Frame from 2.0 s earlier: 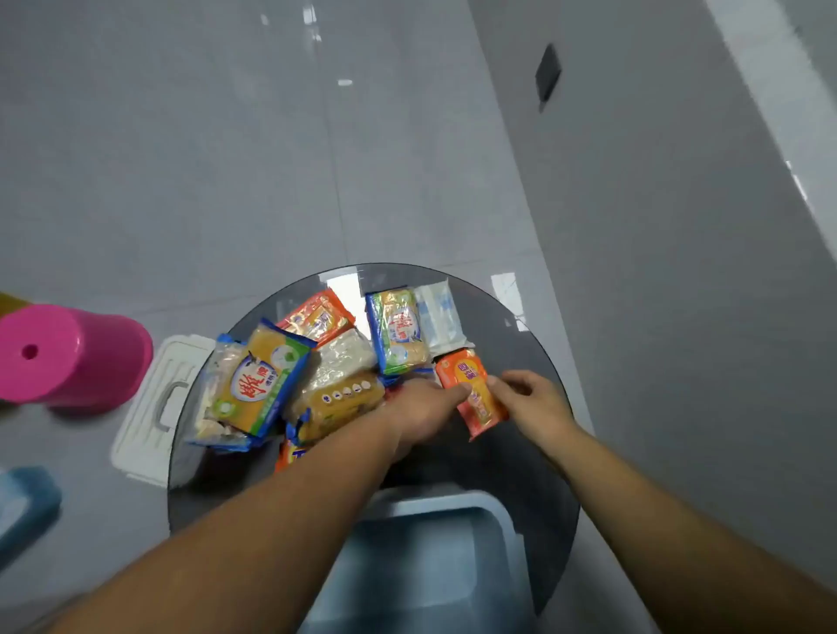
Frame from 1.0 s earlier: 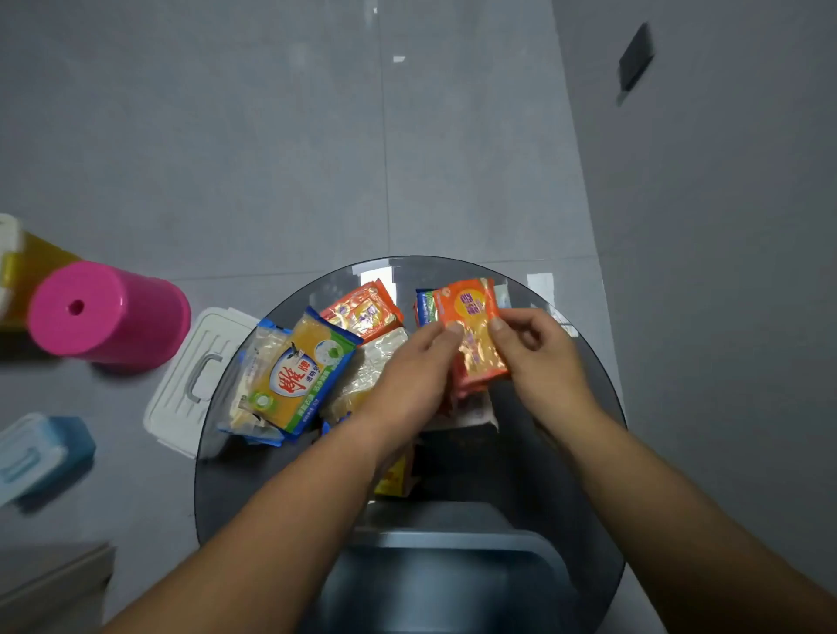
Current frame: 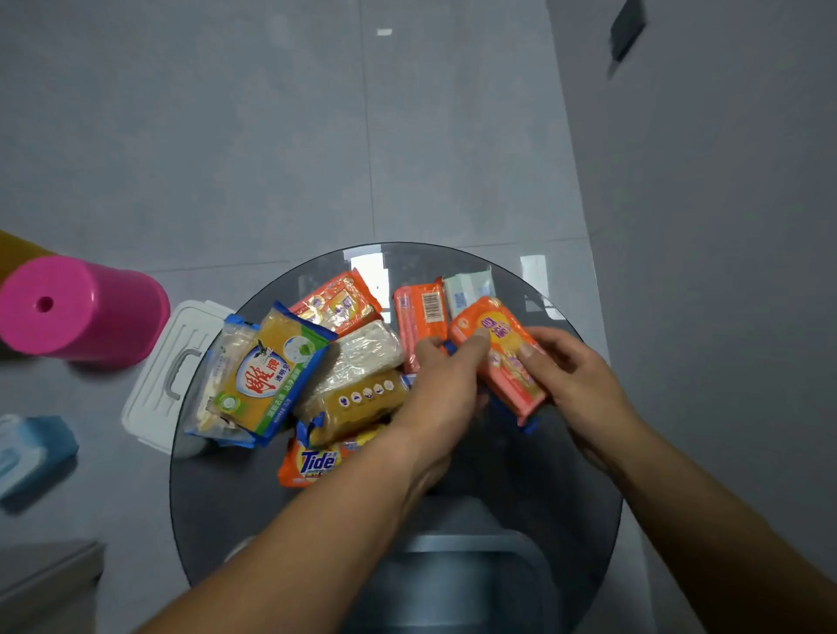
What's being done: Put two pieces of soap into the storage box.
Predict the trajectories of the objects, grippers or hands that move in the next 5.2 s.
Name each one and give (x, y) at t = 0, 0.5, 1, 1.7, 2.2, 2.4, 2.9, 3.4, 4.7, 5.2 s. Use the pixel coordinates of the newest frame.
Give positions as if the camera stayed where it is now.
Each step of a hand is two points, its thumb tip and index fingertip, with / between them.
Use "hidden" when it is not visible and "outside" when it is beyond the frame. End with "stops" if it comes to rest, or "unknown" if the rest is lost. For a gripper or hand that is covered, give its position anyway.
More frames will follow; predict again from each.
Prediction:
orange wrapped soap bar: (500, 356) (546, 407) (542, 407) (542, 407) (542, 407) (542, 407) (542, 407) (545, 406) (566, 410) (584, 524)
orange soap bar with barcode: (421, 318) (421, 318) (425, 306) (443, 320) (457, 322) (456, 336) hidden hidden hidden hidden
white and pale blue soap pack: (469, 292) (469, 292) (469, 292) (486, 312) (501, 289) (463, 311) (476, 315) (484, 329) (507, 356) (328, 517)
left hand: (483, 331)/(469, 333) (522, 393)/(536, 416) (461, 300)/(448, 305) (450, 289)/(444, 299) (440, 286)/(446, 302) (444, 291)/(447, 309) (478, 293)/(434, 254) (482, 335)/(455, 313) (508, 354)/(479, 328) (352, 453)/(359, 415)
right hand: (519, 347)/(516, 333) (553, 396)/(544, 374) (518, 311)/(519, 304) (487, 303)/(501, 288) (503, 286)/(520, 266) (464, 308)/(478, 289) (550, 308)/(548, 309) (550, 412)/(573, 392) (584, 412)/(587, 387) (642, 586)/(613, 455)

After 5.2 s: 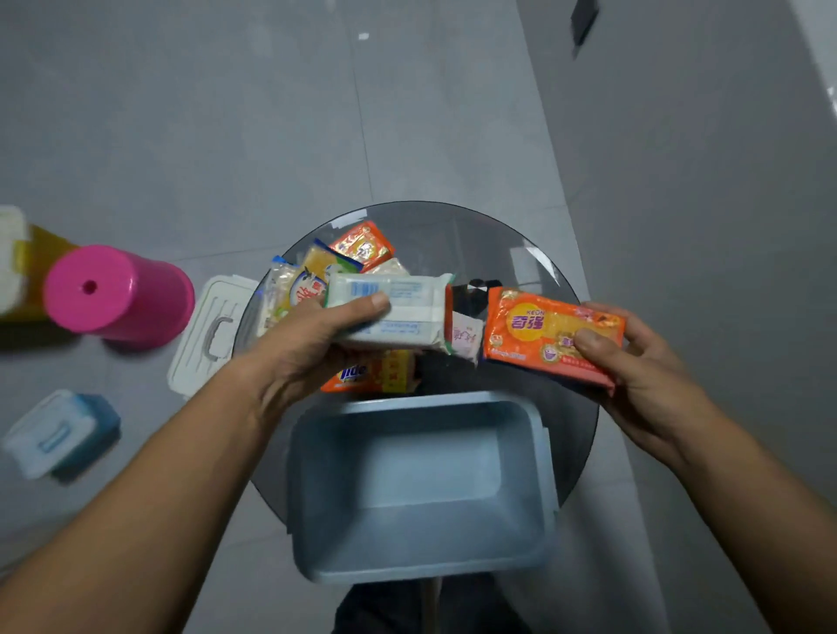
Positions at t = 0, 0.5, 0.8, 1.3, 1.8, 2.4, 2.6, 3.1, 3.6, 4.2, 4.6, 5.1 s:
orange wrapped soap bar: (553, 339) (423, 480) (385, 461) (370, 446) stops
white and pale blue soap pack: (390, 311) (278, 404) (272, 382) (288, 387) (286, 385) (414, 476) (461, 500) (467, 473) (462, 468) (458, 432) stops
left hand: (393, 309)/(393, 296) (275, 401)/(285, 377) (263, 382)/(277, 367) (278, 388)/(301, 374) (278, 389)/(299, 370) (412, 471)/(411, 453) (461, 502)/(459, 485) (470, 483)/(469, 473) (452, 482)/(456, 475) (448, 432)/(460, 439) (454, 445)/(462, 449) (325, 360)/(314, 372)
right hand: (585, 344)/(575, 310) (447, 482)/(445, 452) (394, 461)/(406, 446) (378, 445)/(393, 444) (384, 433)/(409, 423) (571, 436)/(531, 429) (562, 430)/(523, 416) (557, 429)/(529, 408) (533, 429)/(526, 403) (521, 424)/(528, 384) (530, 410)/(522, 381) (464, 306)/(460, 316)

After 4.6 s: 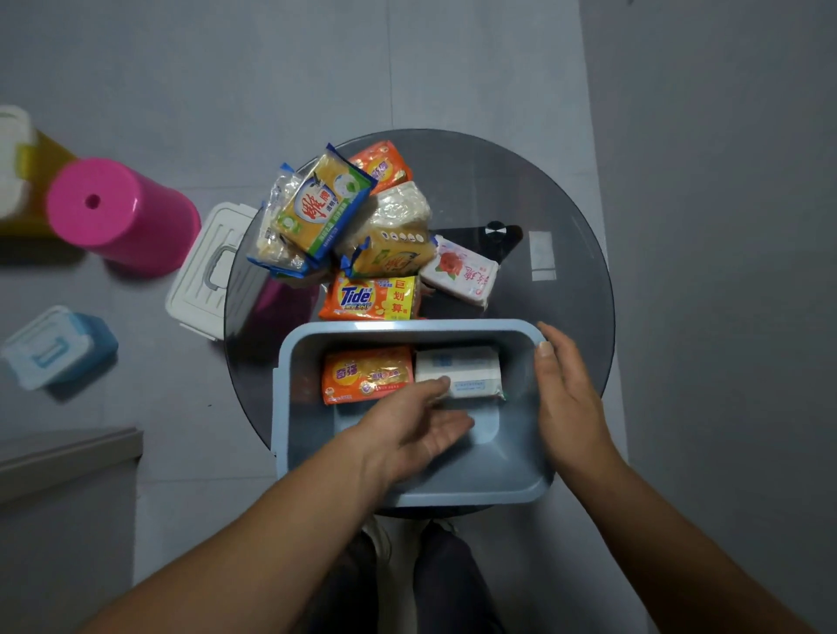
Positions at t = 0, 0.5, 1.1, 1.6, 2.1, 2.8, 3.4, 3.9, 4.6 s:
white soap pack with rose print: (459, 271) (459, 271) (454, 268) (467, 275) (428, 253) (381, 268) (382, 276) (392, 262) (412, 229)
yellow soap pack with blue-green edge: (322, 201) (322, 201) (330, 194) (332, 199) (297, 147) (271, 214) (274, 219) (278, 225) (280, 223)
left hand: (454, 380)/(462, 387) (325, 269)/(313, 284) (350, 215)/(316, 184) (356, 216)/(320, 182) (313, 139)/(294, 136) (284, 202)/(266, 198) (288, 206)/(278, 213) (295, 212)/(290, 222) (295, 207)/(293, 207)
right hand: (543, 344)/(536, 317) (483, 225)/(477, 239) (423, 252)/(445, 252) (453, 266)/(462, 266) (424, 246)/(417, 230) (373, 278)/(366, 249) (374, 289)/(386, 252) (379, 275)/(384, 220) (391, 218)/(418, 180)

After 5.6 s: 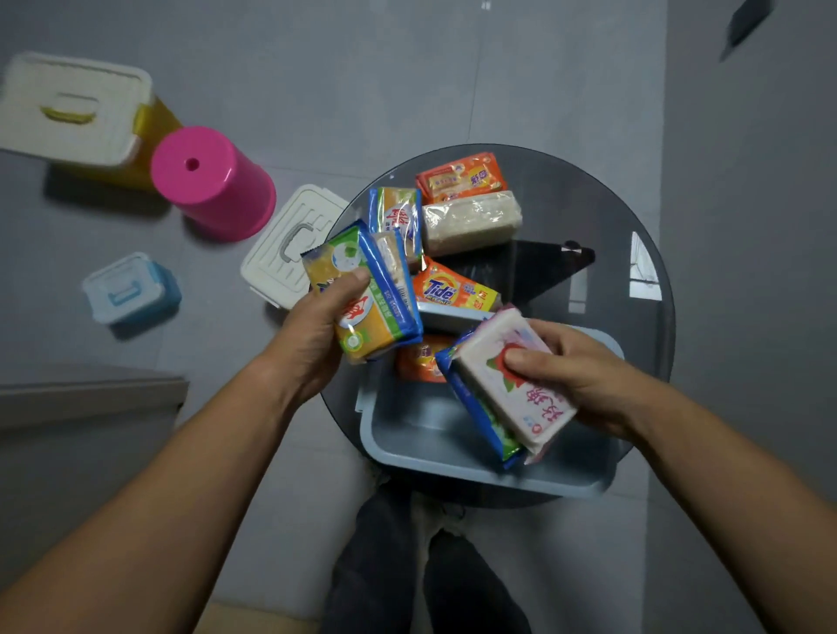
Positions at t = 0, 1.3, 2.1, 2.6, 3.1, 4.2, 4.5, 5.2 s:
white soap pack with rose print: (514, 379) (444, 423) (427, 412) (435, 411) stops
yellow soap pack with blue-green edge: (362, 293) (369, 297) (372, 298) (373, 296) (378, 296) (522, 427) (525, 428) (530, 428)
left hand: (369, 272)/(380, 265) (379, 286)/(385, 273) (383, 285)/(386, 271) (388, 283)/(391, 269) (395, 284)/(395, 268) (544, 450)/(533, 425) (556, 451)/(532, 417) (534, 427)/(519, 415)
right hand: (502, 366)/(489, 347) (436, 417)/(434, 397) (435, 400)/(463, 392) (507, 380)/(501, 395) (509, 393)/(504, 380) (669, 383)/(627, 381) (655, 386)/(619, 380) (597, 371)/(614, 339)

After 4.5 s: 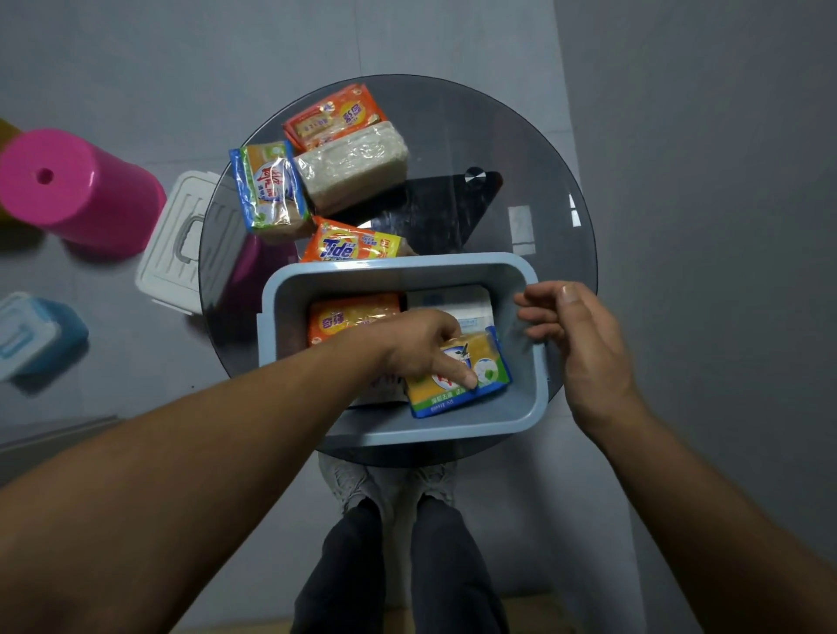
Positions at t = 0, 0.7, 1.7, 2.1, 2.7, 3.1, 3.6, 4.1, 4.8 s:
orange Tide soap bar: (354, 244) (354, 244) (354, 244) (354, 244) (353, 247) (358, 206) (334, 299) (359, 312) (344, 312)
left hand: (484, 386)/(462, 359) (464, 367)/(450, 359) (444, 340)/(440, 325) (258, 182)/(252, 201) (330, 228)/(340, 248) (317, 180)/(326, 192) (271, 290)/(309, 308) (307, 314)/(327, 296) (278, 294)/(259, 286)
right hand: (561, 290)/(527, 294) (507, 291)/(521, 254) (516, 275)/(525, 245) (362, 199)/(371, 194) (345, 237)/(371, 242) (357, 184)/(373, 184) (379, 273)/(393, 264) (390, 319)/(402, 299) (376, 305)/(388, 291)

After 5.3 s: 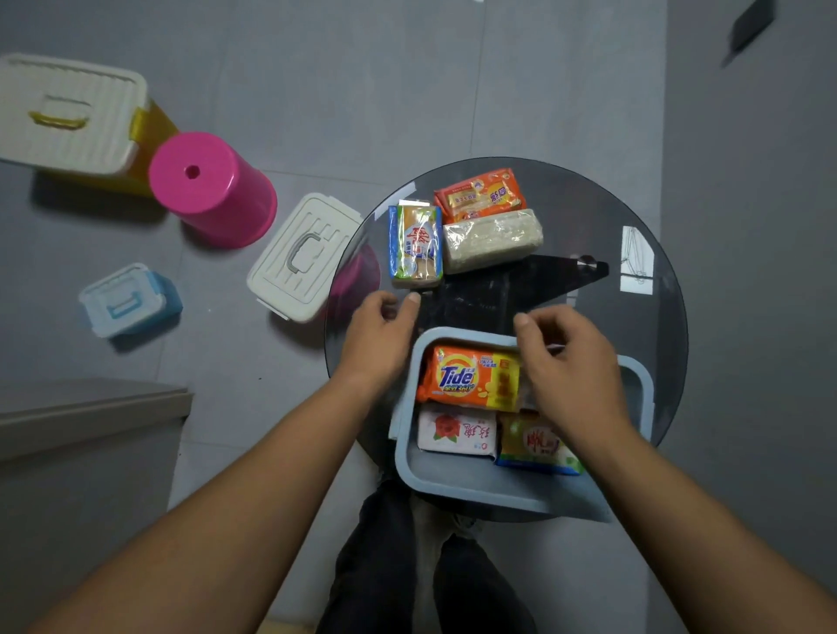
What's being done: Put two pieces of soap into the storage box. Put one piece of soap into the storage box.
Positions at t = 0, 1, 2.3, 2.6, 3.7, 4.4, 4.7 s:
blue-edged wrapped soap bar: (416, 243) (401, 260) (573, 406) (570, 399) stops
cream soap in clear wrap: (492, 239) (492, 239) (492, 239) (492, 239) (492, 239) (492, 243) (520, 241)
left hand: (413, 290)/(405, 300) (388, 233)/(370, 241) (545, 407)/(536, 409) (544, 402)/(533, 402) (465, 225)/(446, 245) (462, 237)/(468, 242) (473, 229)/(483, 226)
right hand: (522, 315)/(517, 325) (413, 251)/(407, 269) (631, 416)/(603, 407) (624, 407)/(591, 393) (569, 225)/(553, 227) (529, 218)/(514, 235) (596, 215)/(561, 225)

